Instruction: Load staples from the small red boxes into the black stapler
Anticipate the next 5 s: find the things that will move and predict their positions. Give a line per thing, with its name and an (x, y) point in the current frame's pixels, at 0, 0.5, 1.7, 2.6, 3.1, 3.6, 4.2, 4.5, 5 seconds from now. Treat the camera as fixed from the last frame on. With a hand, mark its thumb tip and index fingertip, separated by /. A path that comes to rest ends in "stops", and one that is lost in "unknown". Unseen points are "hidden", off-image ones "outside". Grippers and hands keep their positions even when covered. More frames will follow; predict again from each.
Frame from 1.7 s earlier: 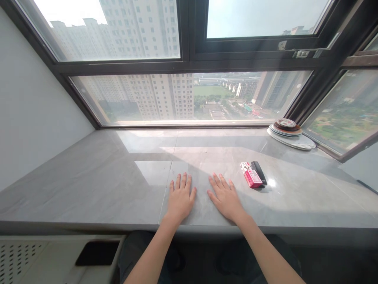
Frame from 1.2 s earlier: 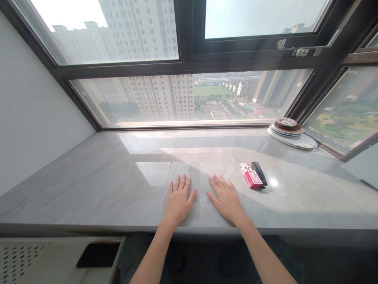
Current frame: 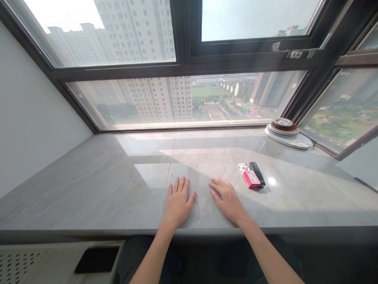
black stapler: (257, 174) (255, 174) (211, 185) (211, 186) (211, 187) (207, 186) (193, 181) (206, 184) (205, 184)
small red staple box: (254, 179) (253, 179) (186, 187) (188, 188) (188, 182) (200, 202) stops
small red staple box: (247, 180) (246, 180) hidden (158, 191) stops
small red staple box: (242, 168) (240, 169) (173, 176) (169, 175) stops
small white patterned box: (246, 166) (244, 167) (191, 164) stops
left hand: (193, 193)/(191, 180) (193, 193)/(191, 180) (178, 179)/(171, 172) (191, 189)/(188, 179) (193, 187)/(190, 176) (193, 209)/(197, 195) (195, 207)/(196, 191) (194, 207)/(195, 192) (193, 208)/(194, 199)
right hand: (214, 191)/(210, 183) (253, 172)/(249, 171) (211, 182)/(213, 174) (210, 183)/(213, 174) (210, 184)/(214, 178) (211, 186)/(205, 179) (193, 179)/(196, 178) (231, 175)/(225, 178) (205, 196)/(207, 203)

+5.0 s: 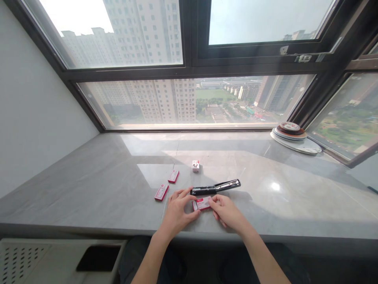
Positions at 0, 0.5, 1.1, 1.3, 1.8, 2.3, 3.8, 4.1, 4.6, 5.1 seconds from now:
black stapler: (215, 188) (215, 188) (215, 188) (215, 188) (215, 188) (215, 188) (205, 185) (205, 185) (213, 188) (216, 187)
small red staple box: (202, 204) (206, 203) (196, 201) (197, 202) (202, 201) (204, 204) (171, 194) (172, 191) hidden hidden
small red staple box: (174, 176) (174, 176) (174, 176) (174, 176) (174, 176) (174, 176) (174, 176) (174, 176) (183, 169) (189, 164)
left hand: (197, 210)/(198, 202) (196, 209)/(199, 194) (196, 209)/(199, 193) (196, 209)/(197, 194) (194, 206)/(193, 197) (196, 199)/(197, 200) (174, 195)/(170, 196) (175, 191)/(174, 182) (191, 183)/(187, 168) (200, 174)/(199, 165)
right hand: (209, 198)/(211, 206) (209, 195)/(209, 192) (194, 188)/(194, 189) (194, 191)/(193, 192) (212, 199)/(211, 201) (221, 197)/(224, 198) (208, 186)/(207, 181) (209, 187)/(208, 181) (213, 186)/(213, 179) (215, 183)/(215, 177)

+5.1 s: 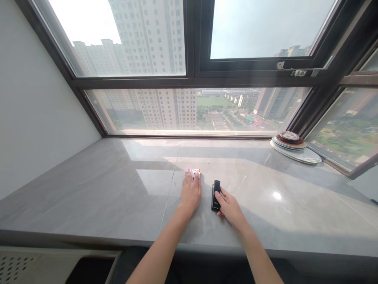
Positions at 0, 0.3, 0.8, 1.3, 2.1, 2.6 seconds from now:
black stapler: (216, 196) (206, 187) (171, 194) (153, 190) stops
small red staple box: (189, 171) (190, 174) (159, 184) (143, 181) stops
small white patterned box: (197, 172) (196, 175) (164, 186) (158, 184) (147, 182) (147, 182)
left hand: (200, 182)/(200, 172) (199, 185)/(199, 176) (164, 198)/(167, 188) (146, 191)/(150, 182) (144, 192)/(147, 184) (203, 206)/(203, 190)
right hand: (215, 192)/(216, 185) (205, 184)/(205, 178) (170, 193)/(172, 183) (154, 186)/(158, 179) (216, 204)/(214, 190) (217, 203)/(215, 189)

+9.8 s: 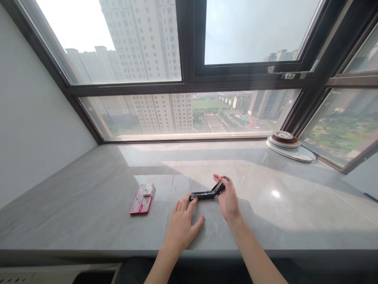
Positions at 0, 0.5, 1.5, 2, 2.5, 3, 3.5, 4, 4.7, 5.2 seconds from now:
black stapler: (210, 193) (212, 193) (212, 193) (212, 193) (212, 193) (212, 193) (219, 194) (218, 196) (217, 197) (209, 199)
small red staple box: (145, 205) (145, 205) (214, 212) (208, 214) (219, 213) (209, 214) (211, 217) stops
left hand: (200, 216)/(199, 199) (171, 205)/(168, 197) (204, 220)/(206, 210) (202, 220)/(206, 207) (203, 220)/(205, 206) (200, 209)/(203, 210) (201, 206)/(200, 199) stops
right hand: (225, 180)/(220, 177) (234, 203)/(234, 197) (218, 208)/(223, 217) (212, 210)/(211, 213) (224, 207)/(223, 207) (213, 219)/(210, 210) (206, 205)/(202, 204) (204, 201)/(201, 201) (228, 201)/(226, 203) (211, 194)/(211, 190)

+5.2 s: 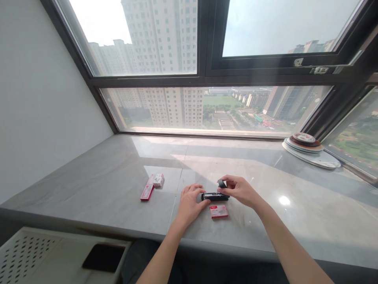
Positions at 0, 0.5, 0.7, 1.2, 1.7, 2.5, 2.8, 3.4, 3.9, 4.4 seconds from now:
black stapler: (217, 194) (222, 195) (230, 196) (219, 199) stops
small red staple box: (219, 211) (219, 211) (217, 210) (210, 204) (214, 211) (214, 211) (214, 211) (214, 211) (214, 211) hidden
small red staple box: (147, 192) (147, 192) (147, 192) (147, 192) (147, 192) (187, 205) (209, 205) (212, 208) stops
small red staple box: (151, 180) (151, 180) (151, 180) (151, 180) (151, 180) (151, 180) (151, 180) (151, 180) (154, 196) (209, 202)
left hand: (208, 201)/(207, 194) (198, 201)/(210, 191) (211, 222)/(235, 217) (211, 216)/(213, 188) (197, 196)/(196, 183) (185, 211)/(187, 196) (208, 215)/(211, 195) (171, 179)/(173, 170) (156, 200)/(152, 192) (211, 215)/(212, 194)
right hand: (220, 190)/(220, 186) (218, 193)/(222, 192) (227, 189)/(228, 194) (221, 194)/(217, 191) (220, 192)/(221, 187) (221, 196)/(222, 188) (221, 198)/(220, 193) (233, 204)/(230, 196) (225, 207)/(227, 193) (213, 217)/(218, 194)

